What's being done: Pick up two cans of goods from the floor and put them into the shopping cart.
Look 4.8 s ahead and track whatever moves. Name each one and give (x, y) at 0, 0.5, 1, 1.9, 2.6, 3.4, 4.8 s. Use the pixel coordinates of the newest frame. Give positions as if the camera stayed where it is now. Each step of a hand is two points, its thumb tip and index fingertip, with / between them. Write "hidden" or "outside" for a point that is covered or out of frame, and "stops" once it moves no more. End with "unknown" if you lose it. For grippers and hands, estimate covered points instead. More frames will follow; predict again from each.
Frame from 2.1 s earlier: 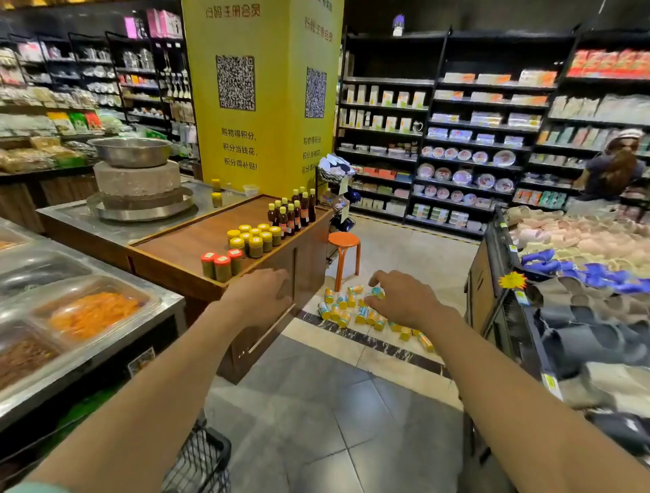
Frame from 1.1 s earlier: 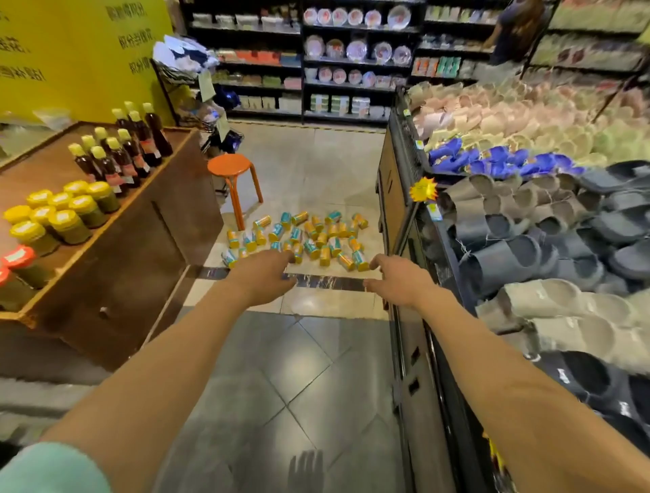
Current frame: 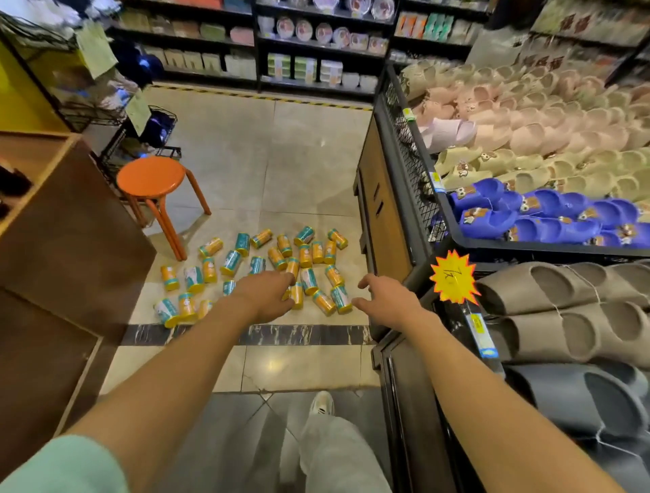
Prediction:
orange can with teal band: (324, 302) (324, 302) (324, 302) (324, 302) (324, 302) (327, 302) (304, 104)
teal can with cloud mascot: (341, 300) (341, 300) (341, 300) (341, 300) (339, 297) (349, 293) (360, 105)
left hand: (294, 298)/(293, 280) (315, 227)/(312, 220) (325, 265)/(325, 258) (317, 292)/(319, 285) (316, 294)/(319, 286) (327, 309)/(329, 298) (319, 92)/(315, 99)
right hand: (351, 298)/(359, 284) (356, 232)/(363, 229) (339, 260)/(345, 261) (340, 293)/(347, 284) (331, 299)/(344, 290) (341, 291)/(353, 286) (349, 101)/(350, 102)

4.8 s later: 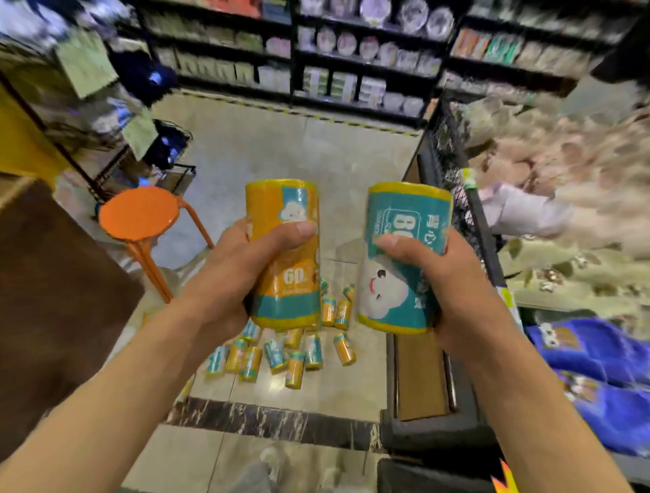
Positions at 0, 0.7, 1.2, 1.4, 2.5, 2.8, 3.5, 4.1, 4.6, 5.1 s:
orange can with teal band: (283, 254) (32, 43) hidden hidden hidden hidden hidden hidden hidden hidden
teal can with cloud mascot: (403, 258) (307, 74) outside hidden hidden hidden hidden hidden hidden hidden
left hand: (316, 240)/(313, 230) outside unknown
right hand: (381, 253)/(383, 229) outside/(241, 7) unknown

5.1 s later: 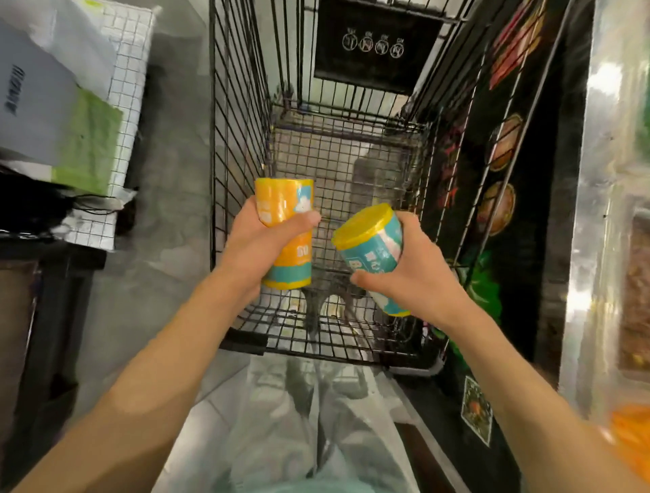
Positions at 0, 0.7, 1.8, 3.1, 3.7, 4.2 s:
orange can with teal band: (285, 233) (292, 285) (286, 293) outside hidden hidden
teal can with cloud mascot: (378, 258) (356, 293) (324, 296) outside hidden hidden
left hand: (318, 217)/(295, 203) (287, 297)/(307, 267) (292, 293)/(296, 272) outside outside outside
right hand: (350, 277)/(378, 223) (353, 313)/(348, 267) (309, 293)/(317, 267) outside outside outside

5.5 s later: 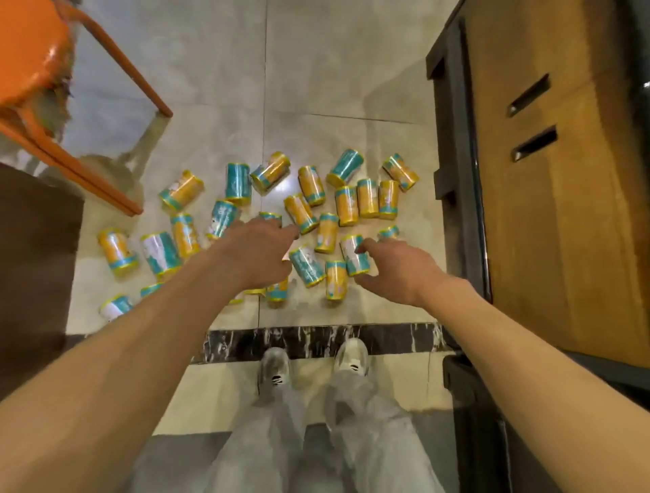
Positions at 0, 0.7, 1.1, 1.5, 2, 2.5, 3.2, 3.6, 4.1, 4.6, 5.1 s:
orange can with cartoon figure: (336, 280) (336, 280) (336, 280) (335, 280) (342, 279) (350, 274) (340, 248) hidden hidden hidden hidden
teal can with cloud logo: (307, 266) (307, 266) (307, 266) (307, 266) (307, 266) (313, 269) (281, 243) hidden hidden hidden hidden
left hand: (292, 256)/(297, 227) (300, 263)/(302, 245) (295, 265)/(297, 245) (296, 269)/(297, 250) (298, 271)/(305, 251) (304, 271)/(325, 259) (304, 245)/(280, 228) unknown
right hand: (354, 274)/(358, 247) (334, 276)/(331, 255) (329, 278)/(335, 258) (322, 280)/(347, 266) (329, 281)/(342, 267) (338, 278)/(349, 260) (327, 252)/(334, 235) unknown

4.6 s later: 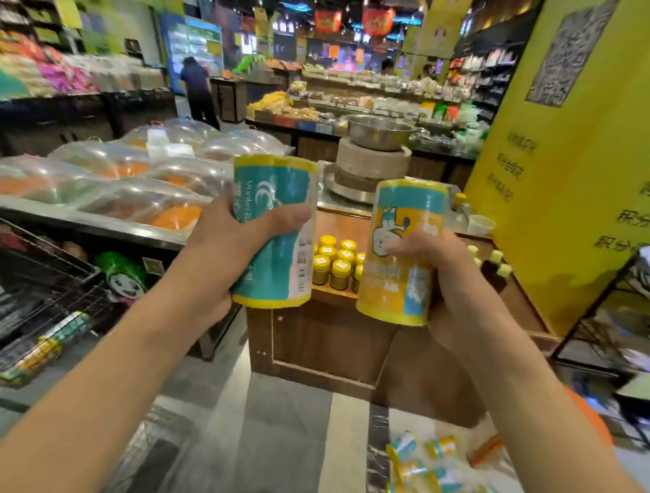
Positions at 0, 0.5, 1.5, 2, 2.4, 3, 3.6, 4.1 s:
orange can with cartoon figure: (402, 252) (78, 192) (25, 156) outside (19, 228) (67, 293) (76, 307) (68, 303)
teal can with cloud logo: (273, 232) outside outside outside outside outside outside (3, 324)
left hand: (318, 222)/(294, 194) outside outside outside outside outside (3, 311)/outside (16, 310)/outside
right hand: (392, 254)/(377, 222) (50, 196)/(64, 172) (14, 165)/(12, 159) outside (10, 240)/(16, 233) (59, 303)/(68, 294) (65, 313)/(80, 308) (60, 306)/(67, 298)

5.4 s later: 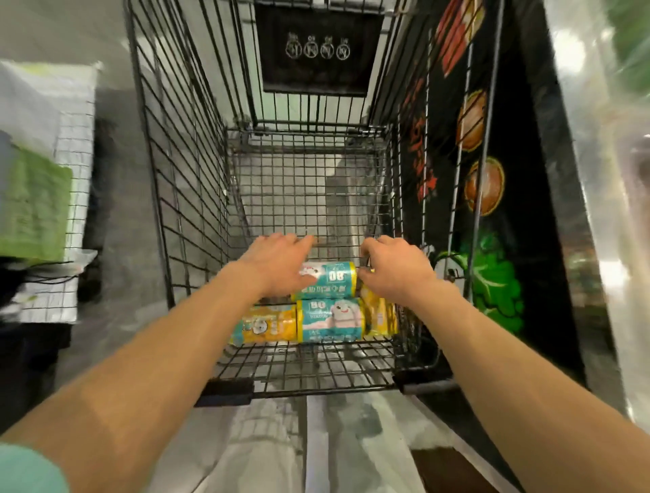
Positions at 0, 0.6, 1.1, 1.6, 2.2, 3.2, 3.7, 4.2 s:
left hand: (317, 278)/(312, 240) outside unknown
right hand: (360, 266)/(366, 253) (212, 413)/(200, 341) unknown

